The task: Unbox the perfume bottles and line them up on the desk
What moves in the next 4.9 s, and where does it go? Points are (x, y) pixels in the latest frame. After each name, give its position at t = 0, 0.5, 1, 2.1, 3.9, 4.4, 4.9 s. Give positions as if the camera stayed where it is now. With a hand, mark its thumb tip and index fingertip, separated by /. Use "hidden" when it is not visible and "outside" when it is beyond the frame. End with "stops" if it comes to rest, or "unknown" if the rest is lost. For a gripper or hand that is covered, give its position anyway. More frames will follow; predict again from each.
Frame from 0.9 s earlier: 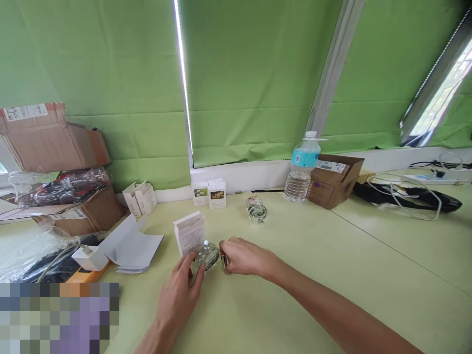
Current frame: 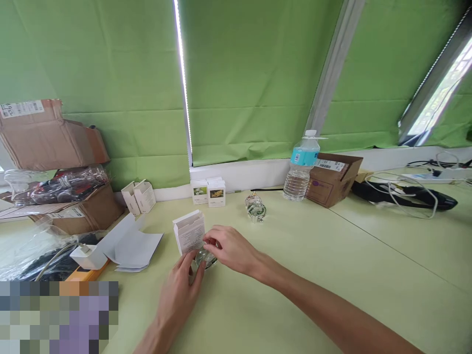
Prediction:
glass perfume bottle with silver neck: (205, 261) (208, 260) (206, 261) (210, 257) (261, 216) stops
small silver spray nozzle: (206, 243) hidden hidden (227, 246) stops
right hand: (206, 245)/(206, 249) (205, 247)/(207, 242) (206, 246)/(217, 255) (231, 253)/(233, 261) (267, 220)/(265, 211) (274, 218)/(270, 208) (222, 263)/(224, 248)

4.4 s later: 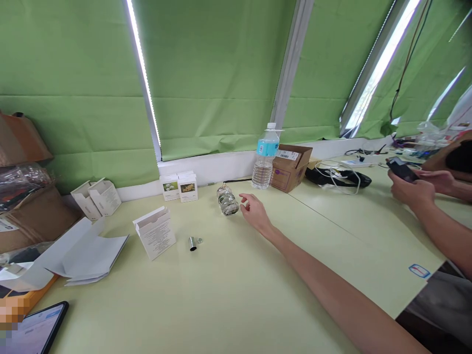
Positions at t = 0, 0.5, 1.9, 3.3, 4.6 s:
silver perfume cap: (192, 244) (193, 243) (232, 216) hidden hidden
small silver spray nozzle: (200, 241) (200, 241) (200, 241) (230, 214) (231, 217)
white perfume box: (156, 233) (156, 233) (156, 233) (156, 233) (195, 276)
right hand: (240, 206)/(237, 197) (189, 256)/(192, 241) (232, 220)/(230, 221) (233, 215)/(234, 223) (198, 232)/(197, 246)

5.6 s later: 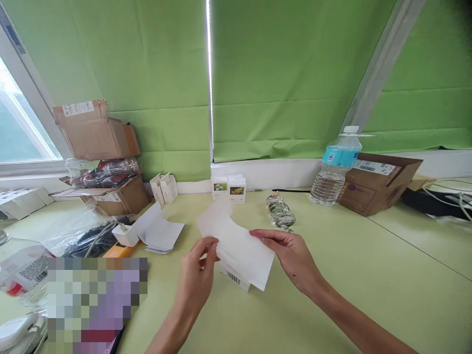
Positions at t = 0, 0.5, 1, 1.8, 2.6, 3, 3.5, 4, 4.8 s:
white perfume box: (235, 276) (235, 276) (235, 276) (235, 276) (241, 256) (232, 244) (216, 224) (174, 185) (175, 187)
white paper sheet: (236, 246) (178, 217) (162, 223) (168, 229) stops
left hand: (215, 242)/(215, 236) (182, 232)/(172, 213) (155, 234)/(157, 216) (159, 234)/(158, 225) (226, 259)/(221, 244) (227, 268)/(225, 255) (216, 262)/(217, 261) (211, 260)/(217, 264) (216, 254)/(218, 262)
right hand: (261, 235)/(254, 233) (255, 242)/(247, 233) (253, 243)/(246, 241) (253, 247)/(245, 245) (247, 263)/(243, 237) (240, 268)/(246, 233) (217, 239)/(222, 218) (178, 198)/(182, 194) (229, 197)/(230, 179)

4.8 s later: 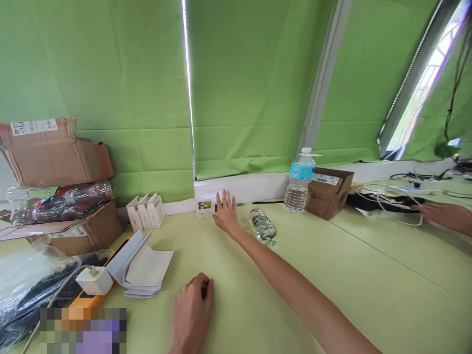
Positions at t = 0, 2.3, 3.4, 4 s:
white perfume box: (222, 204) (240, 297) (238, 288) (235, 289)
left hand: (209, 283)/(211, 292) (252, 317)/(232, 278) (233, 302)/(235, 279) (229, 299)/(217, 280)

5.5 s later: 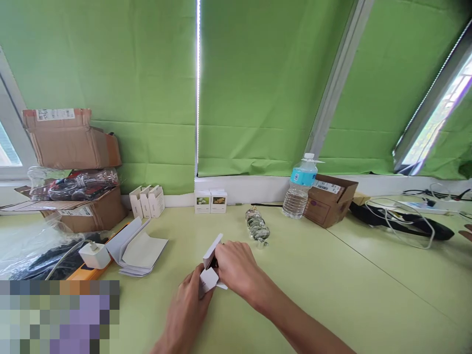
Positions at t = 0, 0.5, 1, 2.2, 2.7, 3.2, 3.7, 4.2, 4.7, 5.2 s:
white perfume box: (210, 270) (207, 270) (207, 269) (193, 246) stops
glass perfume bottle with gold neck: hidden hidden hidden (227, 259) (215, 280) (211, 282) (216, 273) stops
gold perfume cap: hidden hidden hidden (236, 239) (218, 261) (217, 259) (256, 220) (234, 259) (234, 262) (235, 266)
small gold spray nozzle: hidden hidden hidden hidden hidden hidden (216, 260) (215, 260) (225, 254) (236, 248)
left hand: (208, 285)/(208, 271) (205, 285)/(206, 277) (206, 285)/(206, 278) (195, 261)/(187, 248) (202, 270)/(191, 273) (213, 287)/(213, 279) (211, 281)/(208, 269) stops
right hand: (222, 268)/(218, 271) (216, 265)/(215, 269) (217, 264)/(217, 266) (239, 252)/(241, 259) (224, 272)/(223, 272) (220, 265)/(223, 269) (248, 226)/(249, 227) (242, 263)/(234, 258) (218, 263)/(217, 255) (239, 253)/(236, 256)

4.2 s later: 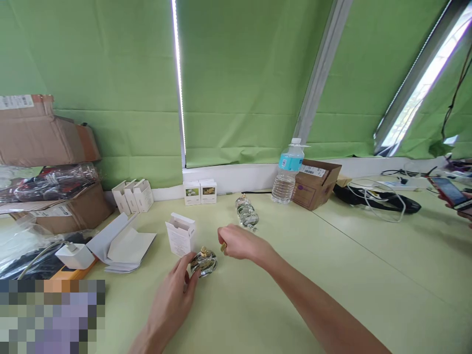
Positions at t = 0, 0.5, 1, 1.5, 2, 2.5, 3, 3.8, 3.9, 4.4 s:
glass perfume bottle with gold neck: (204, 263) (202, 266) (204, 263) (204, 263) (207, 267) (253, 232) (255, 231) (254, 227) stops
small gold spray nozzle: (204, 250) (214, 243) (224, 237) (229, 251) (231, 253) stops
left hand: (197, 270)/(197, 257) (198, 270)/(199, 258) (201, 268)/(199, 258) (201, 269)/(200, 260) (206, 273)/(203, 263) (203, 268)/(199, 263) (207, 274)/(205, 271) (210, 278)/(209, 279) stops
right hand: (231, 251)/(223, 246) (205, 253)/(204, 245) (227, 242)/(224, 244) (237, 261)/(232, 256) (222, 279)/(215, 260) (260, 236)/(265, 237) (262, 233)/(258, 231) (260, 229)/(255, 223) (260, 229)/(255, 222) (241, 246)/(240, 239)

